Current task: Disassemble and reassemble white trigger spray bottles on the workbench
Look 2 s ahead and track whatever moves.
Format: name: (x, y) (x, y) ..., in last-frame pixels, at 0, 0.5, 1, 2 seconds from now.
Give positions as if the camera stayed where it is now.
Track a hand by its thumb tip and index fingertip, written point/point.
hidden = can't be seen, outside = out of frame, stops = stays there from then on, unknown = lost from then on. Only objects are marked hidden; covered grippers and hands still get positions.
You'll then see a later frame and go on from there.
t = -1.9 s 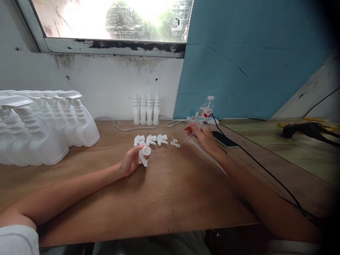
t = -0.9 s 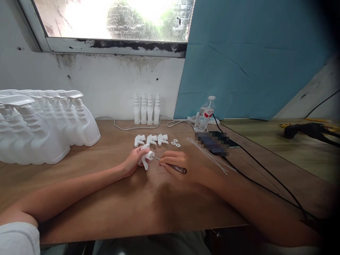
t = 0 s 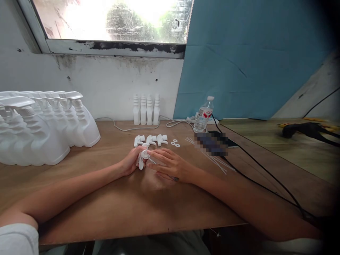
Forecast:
white trigger spray head: (143, 157) (143, 154) (136, 147) (124, 138)
clear-handled screwdriver: (164, 170) (170, 172) (177, 170) (176, 166)
white ring gasket: hidden (145, 160) (145, 177) (152, 174)
left hand: (147, 148)/(144, 154) (146, 145)/(146, 151) (136, 138)/(137, 143) (125, 129)/(127, 135)
right hand: (158, 172)/(148, 167) (160, 168)/(153, 162) (164, 168)/(155, 167) (163, 164)/(164, 174)

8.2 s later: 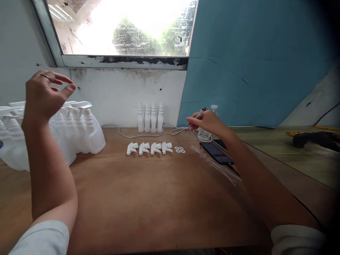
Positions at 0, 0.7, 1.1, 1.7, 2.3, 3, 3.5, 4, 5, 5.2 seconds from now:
clear-handled screwdriver: (198, 118) (249, 84) (225, 87) (177, 114) (208, 106) (278, 88) outside (310, 72) (174, 169) (186, 186)
white plastic bottle body: (94, 135) (94, 135) (103, 128) (151, 132) (146, 125) (127, 119) (133, 119) stops
white trigger spray head: (83, 106) (83, 105) (105, 83) (170, 109) (187, 99) (244, 83) (320, 62) (282, 51) (159, 150) (149, 160)
thin white dip tube: hidden hidden hidden hidden hidden hidden (216, 80) (218, 98) hidden hidden
left hand: (80, 88)/(71, 82) (89, 106)/(77, 102) (107, 80)/(94, 68) (170, 113)/(171, 98) (145, 105)/(143, 113) (126, 108)/(126, 119) (135, 115)/(130, 117) (130, 106)/(127, 109) (171, 153)/(167, 148) (154, 152)/(152, 153)
right hand: (188, 119)/(191, 125) (217, 85)/(217, 100) (201, 86)/(198, 94) (160, 122)/(176, 121) (178, 113)/(183, 100) unknown

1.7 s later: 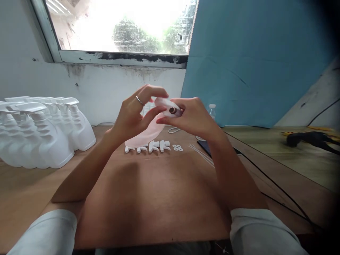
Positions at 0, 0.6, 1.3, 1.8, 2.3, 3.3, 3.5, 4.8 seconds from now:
clear-handled screwdriver: (174, 111) (204, 103) (270, 86) (337, 69) (300, 72) (170, 165) (182, 181) (180, 173)
white plastic bottle body: (149, 129) (143, 122) (125, 116) (131, 117) stops
white trigger spray head: (167, 106) (185, 97) (239, 82) (310, 62) (275, 51) (156, 147) (146, 157) (149, 168)
thin white dip tube: hidden hidden hidden (213, 78) (214, 96) hidden hidden hidden
left hand: (167, 110)/(168, 95) (143, 102)/(141, 110) (124, 105)/(124, 116) (133, 114)/(128, 115) (128, 104)/(125, 106) (168, 150)/(164, 145) (152, 149)/(149, 150) (155, 155)/(152, 160)
right hand: (158, 119)/(173, 119) (175, 110)/(180, 97) unknown

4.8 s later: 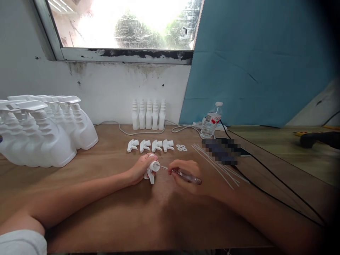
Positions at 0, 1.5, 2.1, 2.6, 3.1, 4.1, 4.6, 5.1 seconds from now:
clear-handled screwdriver: (185, 176) (182, 168) (180, 175) (179, 186) (179, 193) (179, 198) (176, 196) (180, 192)
right hand: (174, 174)/(171, 174) (173, 166)/(164, 164) (171, 174)/(160, 170) (170, 181)/(158, 177) (168, 187)/(161, 184) (167, 190)/(162, 189) (165, 190)/(161, 188) (166, 187)/(160, 185)

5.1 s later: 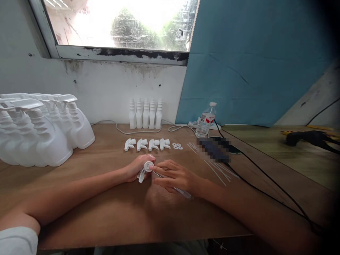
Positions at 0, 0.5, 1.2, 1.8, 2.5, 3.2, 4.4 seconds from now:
clear-handled screwdriver: (175, 187) (175, 191) (176, 199) (176, 191) (183, 178) (184, 182) (184, 157)
right hand: (162, 183)/(156, 181) (162, 184)/(155, 182) (163, 190)/(164, 189) (163, 182)/(161, 181) (166, 177)/(159, 179) (167, 178)/(157, 181) (178, 151)/(179, 153)

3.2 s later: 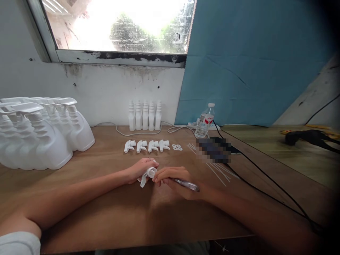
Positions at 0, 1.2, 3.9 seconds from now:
clear-handled screwdriver: (183, 183) (184, 159) (194, 152)
white trigger spray head: (149, 175) (151, 167) (118, 147)
left hand: (159, 164)/(156, 168) (156, 163)/(155, 160) unknown
right hand: (166, 180)/(157, 183) (178, 152)/(179, 154) (189, 147)/(186, 150)

